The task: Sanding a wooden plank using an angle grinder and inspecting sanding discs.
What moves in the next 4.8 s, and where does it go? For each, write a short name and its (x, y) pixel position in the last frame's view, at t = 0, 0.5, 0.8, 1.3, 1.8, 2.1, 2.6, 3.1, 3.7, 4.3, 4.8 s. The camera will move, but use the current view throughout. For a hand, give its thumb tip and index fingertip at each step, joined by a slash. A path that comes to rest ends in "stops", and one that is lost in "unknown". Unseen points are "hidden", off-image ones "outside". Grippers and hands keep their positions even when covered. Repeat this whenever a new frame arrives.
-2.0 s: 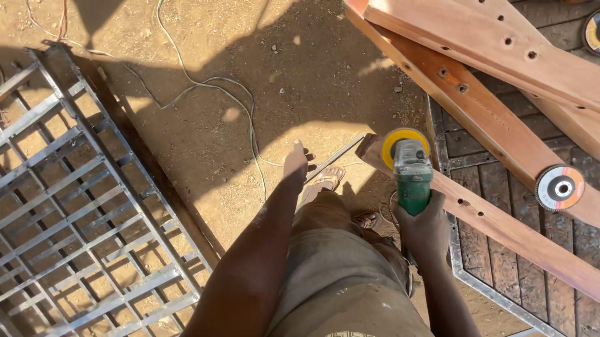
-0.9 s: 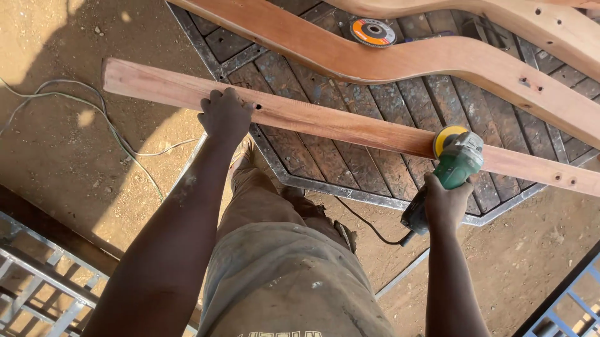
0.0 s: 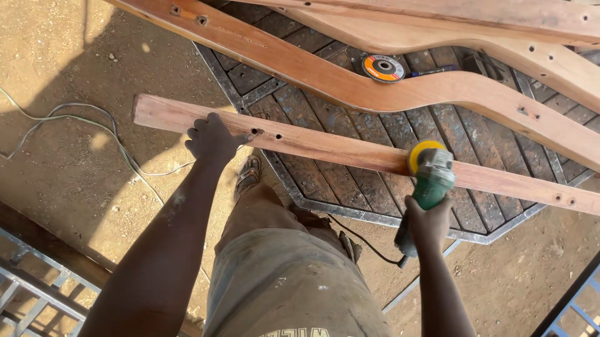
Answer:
green angle grinder with yellow disc: (432, 183) (353, 178) (303, 179) (362, 194) (344, 189) (366, 193) (344, 173) (477, 211) (266, 152) (370, 187) (166, 112)
long straight wooden plank with drilled holes: (403, 162) (412, 167) (415, 166) (413, 166) (407, 166) (409, 164) (409, 167) (413, 172) (403, 166) stops
left hand: (252, 136)/(216, 124) (247, 139)/(221, 122) (227, 142)/(202, 118) (225, 142)/(201, 118) (225, 142)/(202, 117) (224, 141)/(202, 117) (226, 142)/(201, 119) (227, 149)/(207, 143) (205, 188)/(198, 189) (173, 179)/(170, 182) (126, 145)/(136, 143)
right hand: (406, 200)/(436, 200) (330, 197)/(359, 194) (290, 209)/(319, 198) (329, 210)/(357, 214) (318, 209)/(347, 208) (333, 204)/(363, 209) (326, 198)/(355, 191) (460, 214)/(471, 222) (263, 186)/(289, 160) (337, 194)/(371, 201) (163, 148)/(193, 121)

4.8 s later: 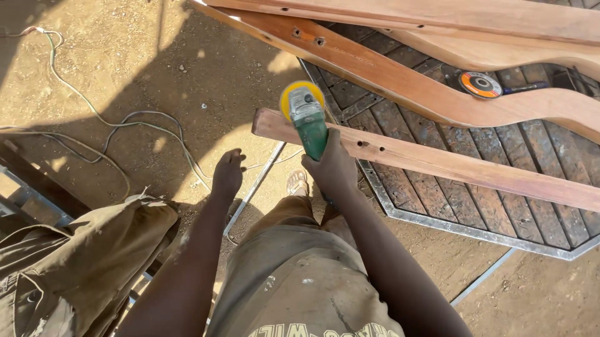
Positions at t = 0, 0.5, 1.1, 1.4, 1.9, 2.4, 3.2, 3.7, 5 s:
green angle grinder with yellow disc: (310, 125) (334, 142) (309, 151) (362, 169) (397, 178) (445, 194) (448, 199) (598, 237) outside
long straight wooden plank with drilled holes: (492, 175) (492, 175) (492, 175) (500, 176) (502, 175) (508, 175) (532, 186) (568, 192) (570, 194)
left hand: (239, 153)/(241, 151) (221, 111)/(252, 120) (214, 99)/(255, 121) (259, 111)/(258, 121) (266, 110)/(256, 116) (261, 117)/(252, 123) (324, 149)/(321, 130) (393, 173)/(384, 150) (400, 172)/(386, 153)
right hand: (308, 158)/(330, 134) (321, 172)/(348, 154) (305, 180)/(329, 155) (351, 199)/(378, 181) (372, 200)/(403, 193) (420, 215)/(449, 209) (443, 226)/(461, 208) (568, 246)/(593, 251) outside

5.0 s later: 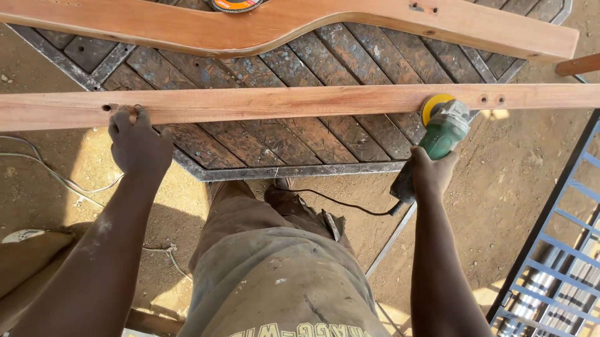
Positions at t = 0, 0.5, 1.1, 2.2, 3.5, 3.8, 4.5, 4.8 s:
green angle grinder with yellow disc: (441, 137) (292, 117) (434, 119) (439, 137) (316, 121) (326, 115) (329, 111) (303, 110)
long straight wooden plank with drilled holes: (309, 101) (306, 101) (298, 99) (309, 99) (296, 100) (293, 100) stops
left hand: (167, 130)/(142, 113) (161, 124)/(138, 113) (180, 119)/(128, 102) (180, 116)/(132, 104) (179, 115)/(128, 101) (177, 117)/(130, 107) (176, 113)/(131, 106) (174, 113)/(132, 106)
right hand: (413, 148)/(436, 151) (292, 152)/(311, 130) (410, 139)/(435, 137) (411, 152)/(436, 156) (303, 159)/(330, 142) (321, 153)/(343, 136) (318, 146)/(342, 129) (301, 149)/(324, 128)

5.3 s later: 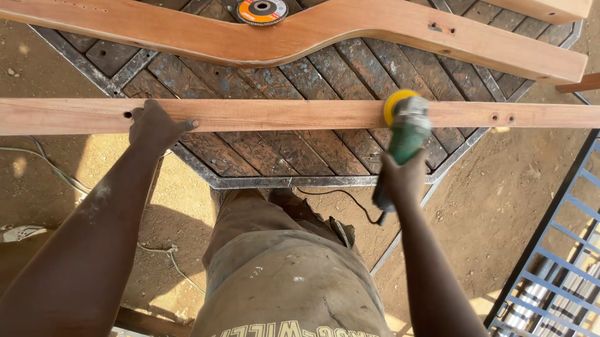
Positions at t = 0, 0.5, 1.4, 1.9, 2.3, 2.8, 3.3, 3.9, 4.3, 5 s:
green angle grinder with yellow disc: (408, 138) (363, 146) (255, 153) (223, 152) (197, 157) (261, 158) (218, 141) (319, 207) (276, 201) (214, 173)
long straight wooden plank with drilled holes: (321, 114) (326, 118) (318, 119) (300, 118) (310, 115) (315, 117) (318, 117) (306, 120) (306, 125) (167, 130)
left hand: (199, 121)/(155, 112) (198, 122)/(154, 111) (104, 125)/(78, 114) (30, 125)/outside (23, 125)/outside (20, 125)/outside (28, 127)/outside (196, 144)/(190, 100) (191, 151)/(188, 120) (42, 150)/(24, 133)
right hand: (380, 159)/(409, 156) (347, 174)/(376, 163) (248, 188)/(277, 165) (204, 187)/(233, 174) (188, 195)/(224, 169) (234, 187)/(271, 176) (205, 178)/(241, 159) (283, 210)/(302, 224) (236, 216)/(272, 222) (187, 207)/(229, 185)

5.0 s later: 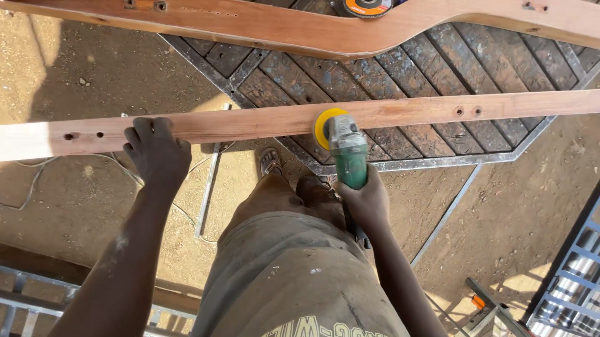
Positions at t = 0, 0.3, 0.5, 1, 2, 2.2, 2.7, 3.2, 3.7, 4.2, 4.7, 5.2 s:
green angle grinder with yellow disc: (349, 154) (370, 143) (410, 140) (507, 128) (498, 134) (440, 150) (521, 159) (454, 151) (418, 150) (478, 157) (385, 156) (509, 163)
long straight wooden plank with drilled holes: (281, 120) (285, 118) (283, 118) (290, 117) (294, 122) (290, 121) (295, 119) (289, 119) (286, 118) (286, 120) (286, 117) (283, 121)
left hand: (182, 144)/(169, 130) (281, 135)/(255, 129) (313, 134)/(279, 118) (325, 126)/(277, 117) (322, 130)/(269, 118) (321, 129)/(265, 116) (324, 125)/(270, 115) (281, 120)/(234, 111) (280, 121)/(242, 114) (282, 122)/(246, 114) (278, 119)/(244, 111) (272, 118)/(240, 112)
right hand: (332, 186)/(358, 166) (360, 176)/(383, 154) (398, 169)/(422, 151) (479, 147)/(505, 143) (480, 160)/(504, 148) (444, 177)/(460, 151) (495, 175)/(520, 172) (448, 179)/(465, 165) (414, 181)/(433, 159) (457, 178)/(484, 169) (389, 188)/(403, 157) (486, 178)/(513, 176)

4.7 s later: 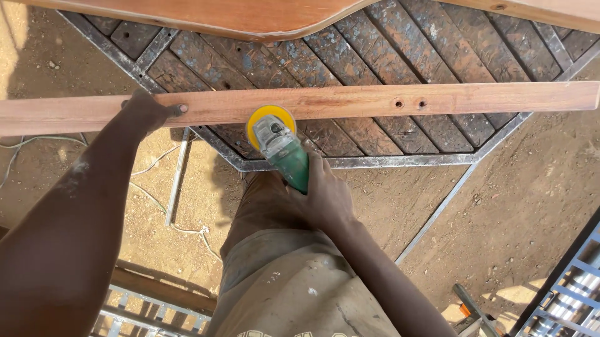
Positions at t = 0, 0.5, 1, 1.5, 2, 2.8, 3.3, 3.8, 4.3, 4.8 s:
green angle grinder with yellow disc: (287, 154) (439, 168) (293, 143) (409, 145) (342, 140) (350, 134) (332, 132) (439, 126) (348, 131) (447, 145)
right hand: (288, 192)/(311, 157) (411, 185)/(445, 184) (296, 182)/(320, 149) (381, 168)/(416, 161) (331, 179)/(361, 156) (336, 169)/(369, 148) (321, 167)/(350, 144) (410, 151)/(445, 145) (338, 166)/(364, 150) (416, 166)/(453, 165)

